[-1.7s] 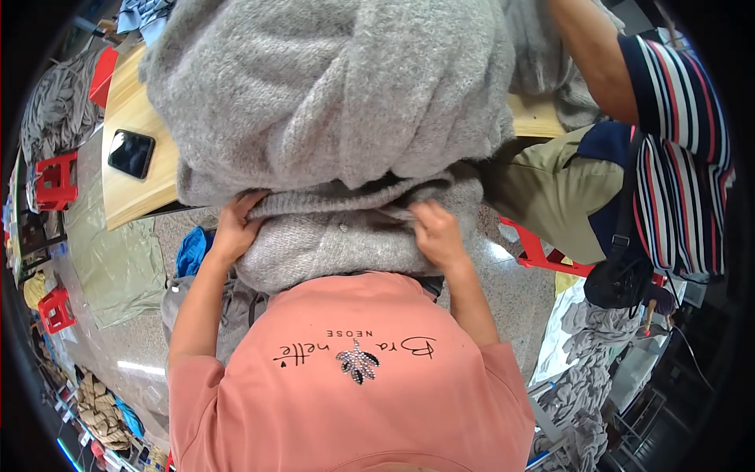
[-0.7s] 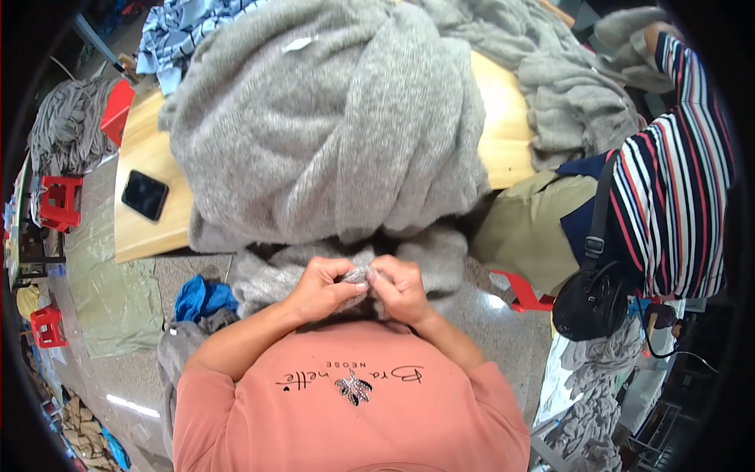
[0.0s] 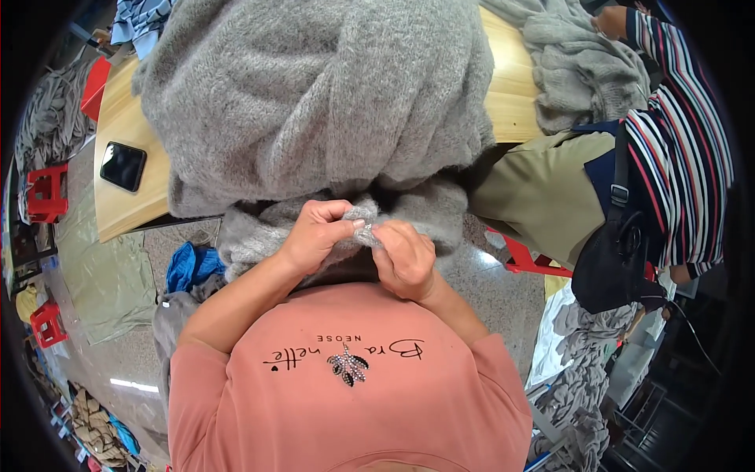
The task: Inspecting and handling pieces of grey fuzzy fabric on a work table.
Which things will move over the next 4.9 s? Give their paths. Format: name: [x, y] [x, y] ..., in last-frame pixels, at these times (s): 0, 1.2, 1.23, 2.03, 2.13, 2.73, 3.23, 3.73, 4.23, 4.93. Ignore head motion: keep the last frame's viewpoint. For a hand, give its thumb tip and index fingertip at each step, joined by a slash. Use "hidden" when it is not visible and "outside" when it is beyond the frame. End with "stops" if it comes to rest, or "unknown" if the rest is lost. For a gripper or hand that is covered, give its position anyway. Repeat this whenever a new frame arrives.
grey fuzzy knit cardigan: [348, 242] [345, 238] [345, 239] [346, 233] [347, 233] [340, 244] [339, 245] [370, 232] [376, 237] [406, 234]
left hand: [360, 224]/[365, 223] [332, 228]/[342, 220] [331, 227]/[342, 220] [342, 222]/[348, 218] [344, 217]/[347, 212] [332, 229]/[331, 226] [341, 235]/[337, 235] [319, 201]/[329, 193] [298, 186]/[310, 178] [322, 210]/[327, 208]
right hand: [380, 243]/[377, 230] [364, 225]/[363, 221] [364, 224]/[363, 220] [373, 224]/[368, 213] [377, 223]/[370, 214] [344, 229]/[346, 228] [339, 220]/[337, 218] [357, 232]/[364, 217] [395, 211]/[396, 207] [333, 235]/[343, 233]

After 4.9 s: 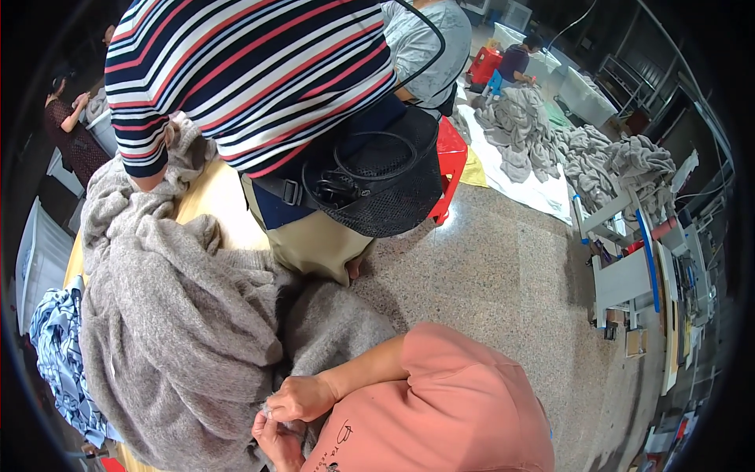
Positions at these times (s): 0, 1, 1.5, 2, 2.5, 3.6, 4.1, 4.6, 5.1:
grey fuzzy knit cardigan: [316, 363] [312, 411] [297, 412] [286, 414] [286, 416] [293, 422] [290, 412] [297, 406] [287, 412]
left hand: [272, 412]/[272, 409] [284, 416]/[283, 413] [283, 411]/[280, 407] [275, 415]/[270, 414] [279, 414]/[277, 411] [285, 423]/[285, 420] [259, 413]/[262, 410] [253, 418]/[252, 410] [261, 417]/[260, 413]
right hand: [287, 417]/[287, 412] [296, 405]/[292, 403] [297, 398]/[290, 398] [285, 401]/[277, 402] [292, 408]/[284, 408] [283, 413]/[281, 414] [308, 367]/[300, 356] [298, 372]/[295, 363] [306, 379]/[287, 381]

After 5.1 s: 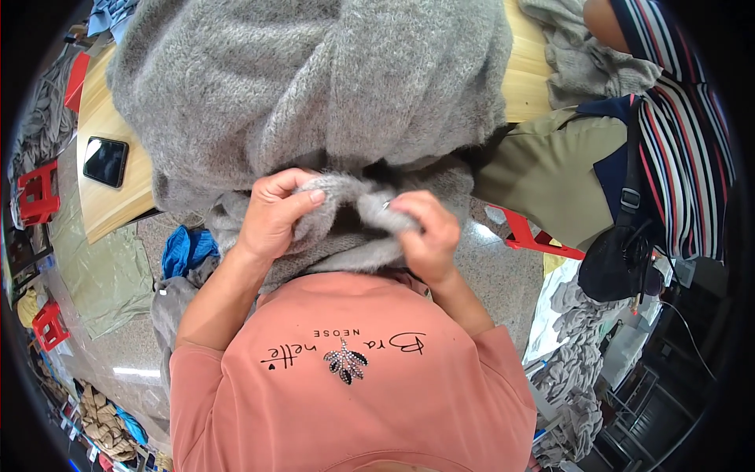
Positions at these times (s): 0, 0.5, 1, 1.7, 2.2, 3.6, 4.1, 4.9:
grey fuzzy knit cardigan: [348, 224] [340, 232] [339, 231] [343, 235] [340, 233] [339, 236] [339, 226] [396, 213]
left hand: [317, 194]/[323, 188] [334, 209]/[343, 205] [332, 211]/[336, 204] [325, 218]/[335, 213] [323, 215]/[331, 212] [321, 219]/[319, 217] [329, 213]/[325, 216] [312, 215]/[309, 218]
right hand: [402, 224]/[393, 205] [359, 228]/[354, 215] [356, 219]/[350, 209] [365, 222]/[350, 209] [358, 229]/[354, 220] [342, 223]/[342, 208] [340, 208]/[342, 208] [321, 212]/[324, 211]

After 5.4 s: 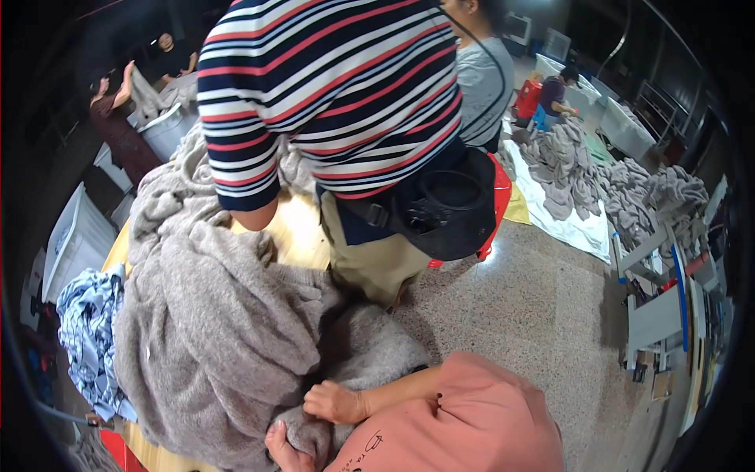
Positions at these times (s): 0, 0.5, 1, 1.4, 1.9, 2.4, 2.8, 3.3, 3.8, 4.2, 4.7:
grey fuzzy knit cardigan: [336, 380] [329, 395] [320, 417] [309, 421] [309, 431] [312, 429] [315, 427] [318, 427] [314, 429] [316, 425] [344, 385]
left hand: [281, 424]/[283, 420] [259, 428]/[263, 421] [259, 437]/[260, 430] [258, 436]/[261, 431] [299, 421]/[301, 419] [308, 422]/[306, 417] [310, 424]/[305, 418] [309, 431]/[305, 425] [310, 436]/[304, 430] [303, 427]/[302, 426] [304, 428]/[300, 426]
right hand: [320, 415]/[313, 410] [327, 382]/[320, 381] [343, 396]/[337, 393] [348, 377]/[329, 374] [322, 425]/[310, 425] [317, 416]/[308, 417] [312, 418]/[304, 416] [318, 425]/[316, 419] [319, 427]/[316, 420] [324, 415]/[306, 410] [318, 421]/[310, 420]

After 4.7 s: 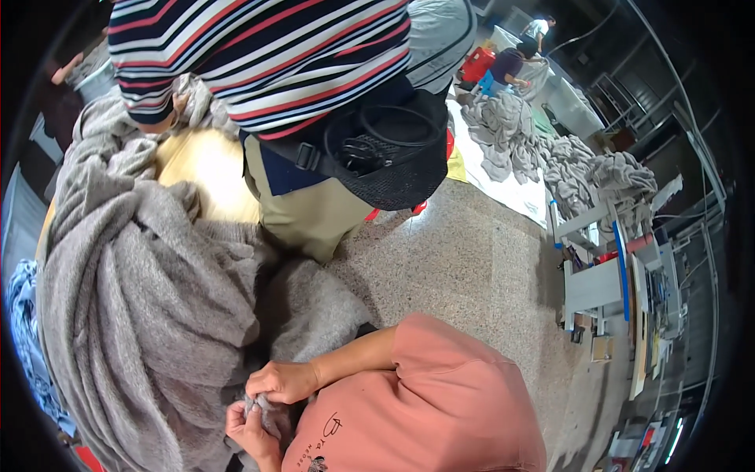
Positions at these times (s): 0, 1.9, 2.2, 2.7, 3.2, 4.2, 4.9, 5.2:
grey fuzzy knit cardigan: [289, 354] [276, 398] stops
left hand: [256, 407]/[251, 406] [271, 408]/[272, 404] [264, 410]/[266, 408] [261, 403]/[262, 400] [262, 402]/[260, 398] [267, 406]/[262, 402] [265, 409]/[262, 405] [260, 406]/[260, 406]
right hand: [268, 398]/[261, 399] [275, 398]/[269, 399] [271, 399]/[264, 401] [269, 398]/[260, 400] [300, 399]/[287, 406] [268, 396]/[257, 401] [274, 392]/[266, 394] [274, 391]/[267, 392]

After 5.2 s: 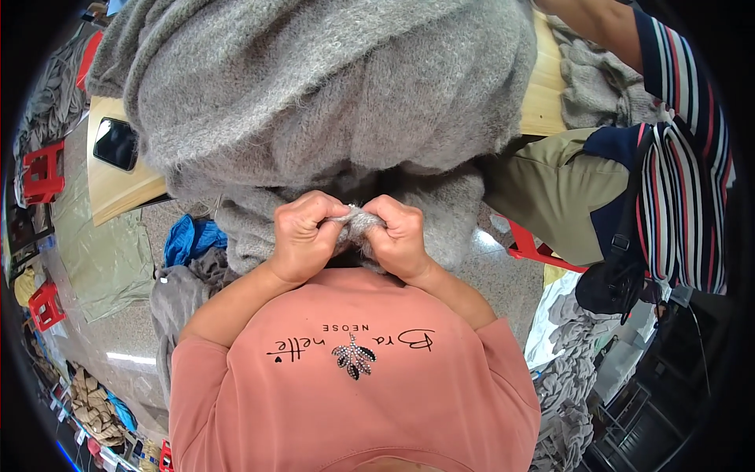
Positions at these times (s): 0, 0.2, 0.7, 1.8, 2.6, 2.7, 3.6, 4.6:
grey fuzzy knit cardigan: [354, 228] [352, 227] [345, 237] [158, 348] [219, 376] [219, 380] [234, 367] [230, 354]
left hand: [340, 214]/[344, 216] [334, 216]/[343, 212] [273, 284]/[276, 281] outside [255, 438]/[255, 442] [257, 440]/[256, 446] [287, 392]/[286, 398] [279, 385]/[279, 390]
right hand: [367, 222]/[364, 215] [369, 233]/[362, 223] [397, 201]/[388, 178] [345, 230]/[339, 227] [380, 220]/[379, 211] [379, 219]/[378, 210] [368, 222]/[362, 215] [365, 229]/[364, 220]

